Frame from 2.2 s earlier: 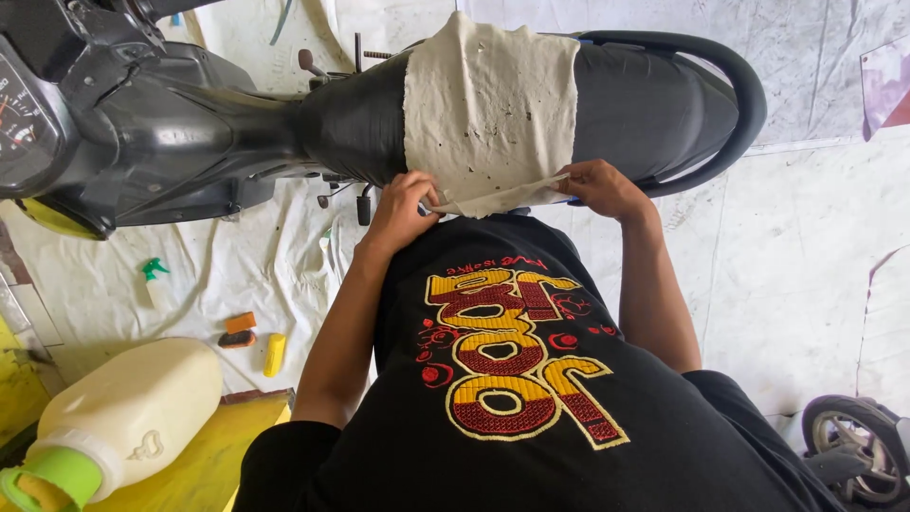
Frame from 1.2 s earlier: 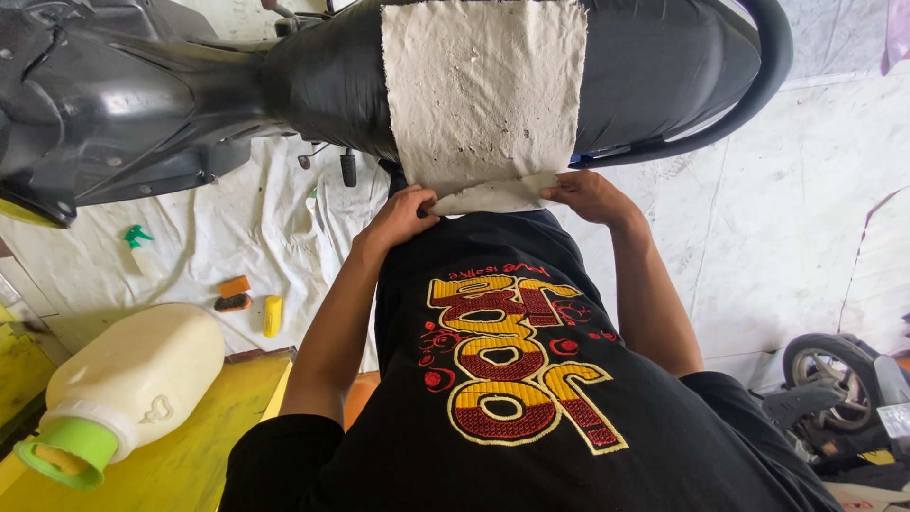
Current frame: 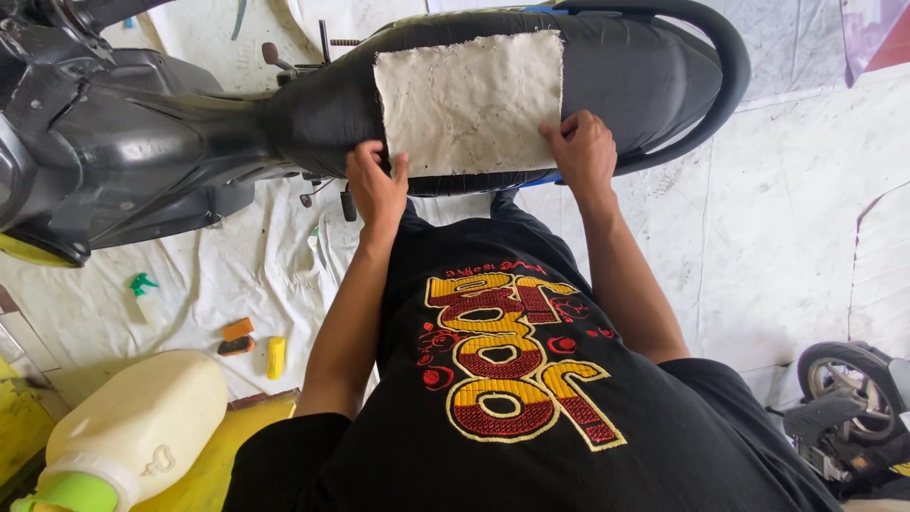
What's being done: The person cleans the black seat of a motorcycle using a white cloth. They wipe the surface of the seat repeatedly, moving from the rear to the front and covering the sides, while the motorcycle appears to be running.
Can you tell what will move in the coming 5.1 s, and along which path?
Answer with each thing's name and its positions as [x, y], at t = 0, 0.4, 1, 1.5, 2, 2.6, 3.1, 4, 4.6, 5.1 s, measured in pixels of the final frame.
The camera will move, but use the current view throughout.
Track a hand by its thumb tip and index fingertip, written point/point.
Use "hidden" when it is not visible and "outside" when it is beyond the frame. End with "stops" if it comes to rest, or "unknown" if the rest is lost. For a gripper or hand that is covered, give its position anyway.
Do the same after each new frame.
off-white cloth: [471, 104] [475, 113] [434, 116] [423, 130] [419, 118] [434, 76] [445, 80] [419, 98] [415, 98] [360, 129]
left hand: [405, 156]/[380, 148] [424, 147]/[412, 136] [395, 125]/[403, 122] [394, 151]/[366, 134] [393, 183]/[395, 170] [393, 50]/[385, 47] [447, 88]/[427, 49] [445, 103]/[404, 76] [456, 87]/[417, 63] [311, 179]/[319, 117]
right hand: [544, 128]/[568, 135] [551, 140]/[565, 143] [430, 161]/[441, 147] [474, 155]/[481, 139] [467, 181]/[456, 168] [470, 54]/[478, 60] [501, 77]/[511, 78] [590, 57]/[608, 27] [593, 59]/[611, 29] [599, 67]/[615, 35]

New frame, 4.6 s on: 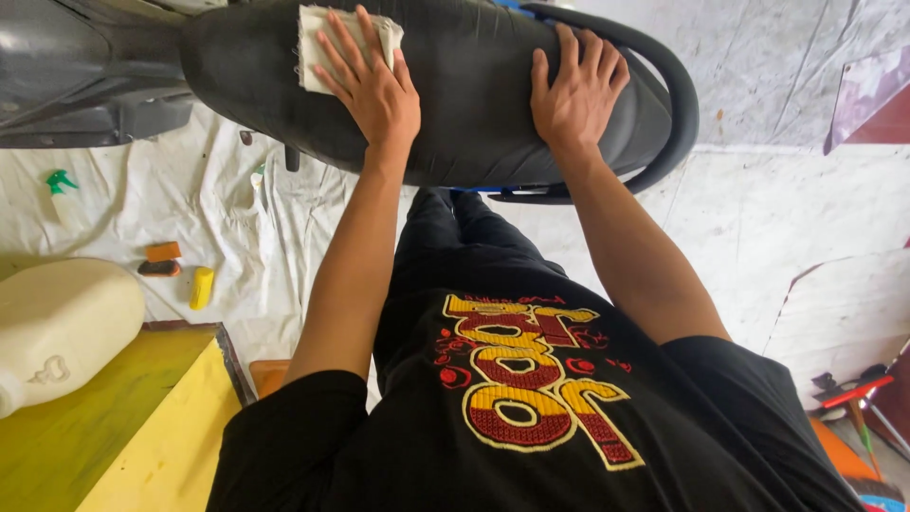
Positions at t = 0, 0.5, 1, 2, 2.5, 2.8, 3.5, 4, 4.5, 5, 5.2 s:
off-white cloth: [350, 51] [260, 68] [301, 15] [339, 77] [394, 53] [553, 137] [414, 84] [418, 118] [456, 106] [421, 92] [481, 103]
left hand: [398, 51]/[357, 13] [189, 111]/[211, 42] [327, 27]/outside [283, 89]/[323, 64] [435, 81]/[406, 33] [555, 181]/[575, 148] [445, 111]/[425, 68] [387, 132]/[413, 152] [490, 141]/[471, 113] [443, 102]/[470, 122] [515, 128]/[486, 79]
right hand: [538, 57]/[563, 30] [545, 68]/[567, 38] [538, 67]/[560, 37] [553, 66]/[560, 48] [569, 59]/[596, 78] [564, 60]/[580, 91] [555, 65]/[562, 89] [564, 71]/[571, 88] [604, 69]/[625, 51] [557, 109]/[573, 69] [497, 109]/[473, 90]

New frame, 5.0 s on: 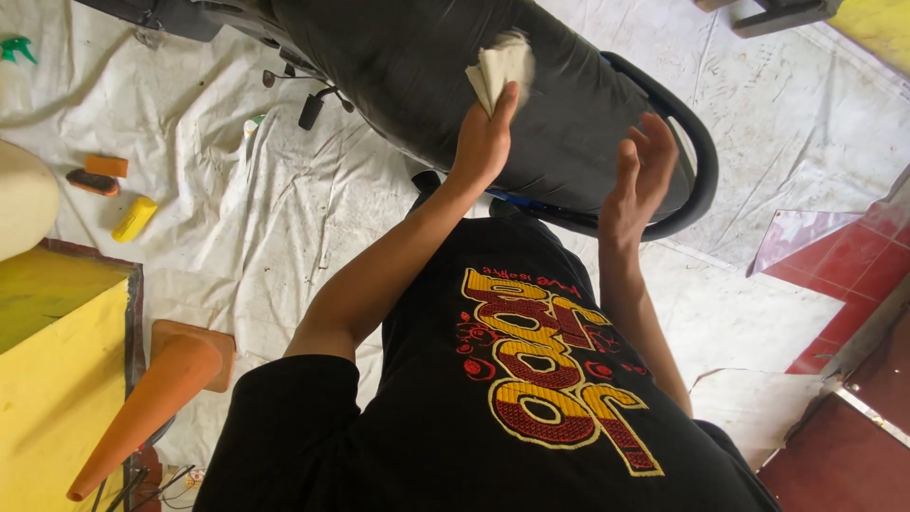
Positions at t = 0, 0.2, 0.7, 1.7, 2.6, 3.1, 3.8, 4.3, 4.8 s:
off-white cloth: [500, 74] [561, 111] [721, 102] [396, 54] [420, 5] [375, 44] [378, 58] outside [388, 177]
left hand: [520, 93]/[527, 125] [575, 149]/[574, 92] outside outside outside outside outside unknown
right hand: [634, 146]/[652, 120] [583, 121]/[557, 96] [709, 117]/[746, 97] [409, 47]/[400, 31] [441, 14]/outside [370, 89]/[347, 45] [371, 93]/[356, 57] outside [410, 170]/[399, 148]

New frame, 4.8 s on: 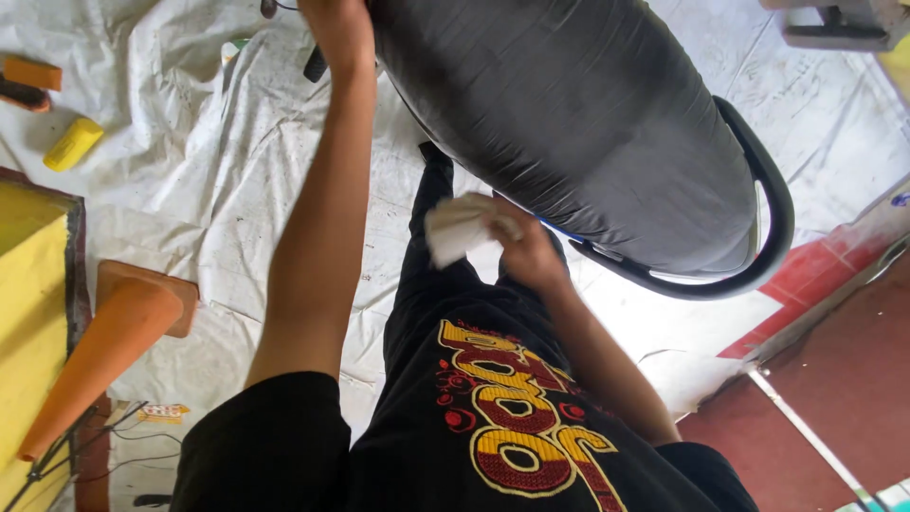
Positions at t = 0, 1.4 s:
off-white cloth: [464, 228] [500, 157]
left hand: outside [494, 178]/[477, 135]
right hand: [486, 223]/[478, 201] outside

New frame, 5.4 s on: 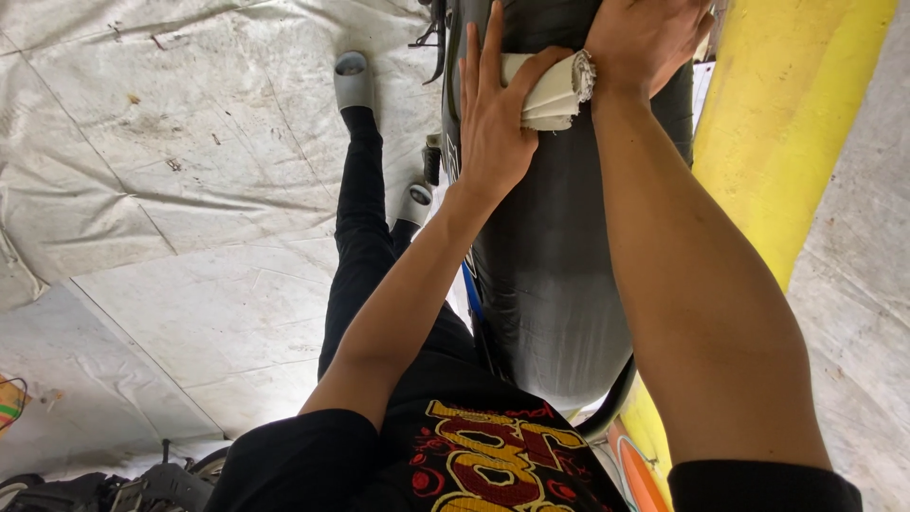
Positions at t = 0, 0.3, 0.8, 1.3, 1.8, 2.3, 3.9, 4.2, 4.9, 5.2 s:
off-white cloth: [545, 90] [543, 88] [543, 82] [541, 65] outside [527, 11] [578, 16] [502, 186] [536, 115] [520, 128]
left hand: [549, 101]/[563, 52] [548, 98]/[562, 52] [535, 91]/[554, 47] [518, 79]/[544, 25] outside [514, 25]/outside [550, 50]/outside [504, 224]/[527, 184] [536, 147]/[544, 98] [525, 159]/[536, 110]

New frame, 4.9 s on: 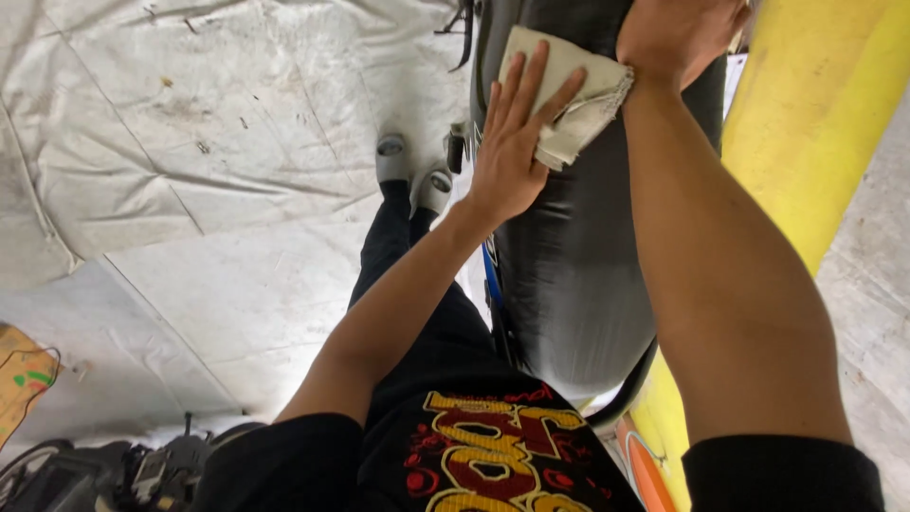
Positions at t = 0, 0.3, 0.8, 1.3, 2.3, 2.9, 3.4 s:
off-white cloth: [563, 97] [548, 114] [499, 14] [519, 176] [493, 120] [567, 123] [517, 116]
left hand: [567, 131]/[570, 78] [556, 145]/[563, 92] [520, 42]/[521, 53] [500, 191]/[509, 171] [482, 155]/[492, 125] [562, 170]/[589, 115] [510, 137]/[519, 97]

